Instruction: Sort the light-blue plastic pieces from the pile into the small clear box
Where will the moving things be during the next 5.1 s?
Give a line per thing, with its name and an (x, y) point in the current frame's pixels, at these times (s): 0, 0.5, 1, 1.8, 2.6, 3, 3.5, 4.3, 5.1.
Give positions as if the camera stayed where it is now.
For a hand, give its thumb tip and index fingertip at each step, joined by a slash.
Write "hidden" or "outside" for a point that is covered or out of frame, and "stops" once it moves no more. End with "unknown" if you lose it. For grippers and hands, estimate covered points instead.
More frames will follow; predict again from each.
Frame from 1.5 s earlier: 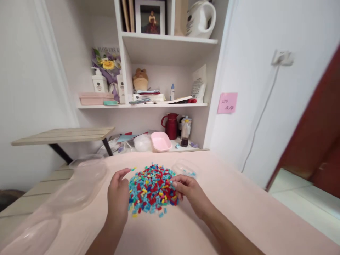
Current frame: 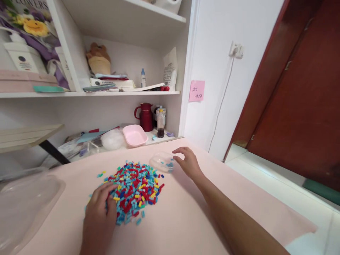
small clear plastic box: (162, 163) (162, 163) (162, 163) (162, 163) (162, 163) (162, 163) (164, 167) (154, 161) (153, 161)
light-blue plastic piece: hidden hidden (143, 215) (169, 157) hidden hidden hidden hidden hidden
left hand: (111, 196)/(117, 188) (112, 198)/(120, 191) (113, 200)/(124, 195) (112, 200)/(123, 197) (110, 202)/(121, 199) (110, 202)/(121, 199) (112, 200)/(121, 198) (112, 199)/(121, 200) (110, 201)/(121, 199)
right hand: (176, 156)/(173, 154) (151, 195)/(147, 198) (148, 215)/(140, 219) (171, 158)/(169, 158) (147, 200)/(140, 202) (142, 217)/(136, 223) (166, 167)/(167, 165) (165, 172)/(160, 164) (147, 201)/(142, 204)

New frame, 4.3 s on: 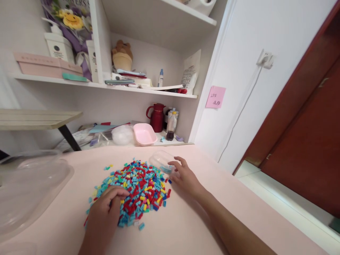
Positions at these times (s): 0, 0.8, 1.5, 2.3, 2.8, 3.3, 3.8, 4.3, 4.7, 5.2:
light-blue plastic piece: (141, 226) (141, 226) (142, 230) (160, 181) hidden hidden hidden hidden hidden hidden
left hand: (119, 195)/(127, 197) (117, 196)/(128, 196) (115, 197)/(127, 196) (115, 197)/(127, 196) (116, 197)/(128, 196) (117, 196)/(128, 197) (120, 195)/(130, 194) (138, 208)/(145, 192) (130, 198)/(138, 192) (132, 199)/(139, 194)
right hand: (173, 176)/(169, 167) (155, 204)/(148, 206) (144, 230)/(140, 234) (164, 183)/(158, 182) (147, 214)/(141, 210) (150, 216)/(138, 206) (155, 203)/(146, 194) (160, 196)/(151, 194) (165, 187)/(158, 189) (158, 200)/(150, 195)

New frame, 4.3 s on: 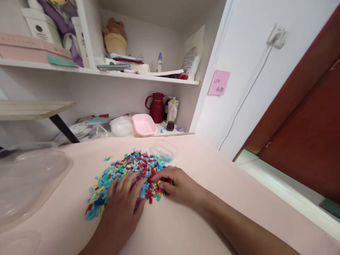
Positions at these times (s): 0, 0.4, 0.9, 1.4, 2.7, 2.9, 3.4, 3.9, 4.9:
light-blue plastic piece: hidden hidden hidden (153, 185) (149, 196) (149, 196) (176, 150) hidden hidden
left hand: (139, 196)/(146, 181) (131, 187)/(139, 181) (133, 188)/(140, 183) (140, 193)/(146, 183) (142, 195)/(149, 195) (143, 196)/(149, 193) (137, 193)/(144, 187) stops
right hand: (161, 184)/(152, 183) (166, 176)/(159, 178) (159, 188)/(151, 183) (156, 186)/(151, 188) (150, 199)/(149, 200) (152, 196)/(151, 196) (178, 152)/(176, 150) (175, 157)/(170, 156) (157, 192)/(150, 191)

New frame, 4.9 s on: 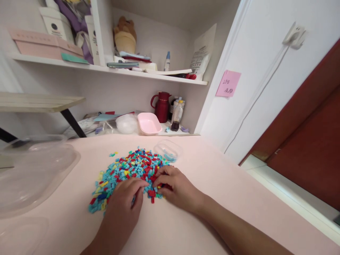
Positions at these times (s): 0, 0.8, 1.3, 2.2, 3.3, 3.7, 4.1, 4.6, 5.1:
left hand: (140, 188)/(147, 185) (141, 189)/(148, 187) (144, 192)/(152, 189) (152, 200)/(161, 197) (149, 198)/(159, 197) (152, 200)/(160, 198) (152, 200)/(161, 198) (152, 200)/(161, 199) (152, 201)/(161, 202)
right hand: (160, 190)/(153, 189) (182, 150)/(180, 147) (180, 173)/(173, 173) (173, 191)/(163, 195) (188, 147)/(185, 146) (187, 150)/(183, 152) (180, 189)/(173, 191) (172, 187)/(165, 188) (170, 190)/(165, 189)

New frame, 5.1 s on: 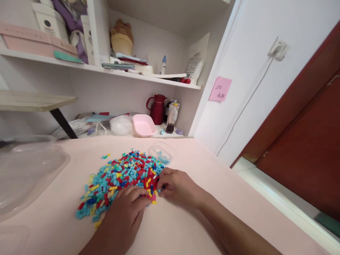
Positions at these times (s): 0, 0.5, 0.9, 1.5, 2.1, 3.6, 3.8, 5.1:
light-blue plastic piece: hidden hidden hidden hidden hidden (148, 200) (173, 150) hidden
left hand: (144, 206)/(153, 206) (143, 206)/(153, 205) (133, 193)/(142, 186) (131, 192)/(140, 191) (132, 193)/(141, 193) (128, 192)/(138, 190) (129, 193)/(139, 191) (127, 196)/(136, 189)
right hand: (162, 194)/(157, 192) (179, 151)/(177, 144) (151, 204)/(146, 203) (152, 205)/(146, 207) (151, 201)/(146, 206) (150, 196)/(148, 198) (173, 152)/(171, 151) (151, 197)/(139, 192)

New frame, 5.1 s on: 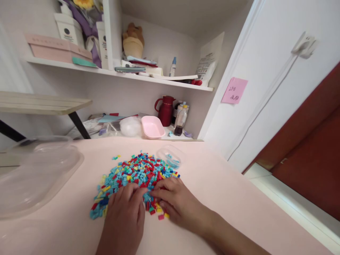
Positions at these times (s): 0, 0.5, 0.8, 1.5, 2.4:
left hand: (139, 199)/(147, 192) (134, 203)/(142, 201) (140, 205)/(151, 199) (132, 206)/(143, 216) (133, 206)/(147, 201)
right hand: (161, 202)/(150, 196) (160, 200)/(147, 194) (164, 196)/(153, 196) (169, 217)/(156, 214) (170, 189)/(161, 192)

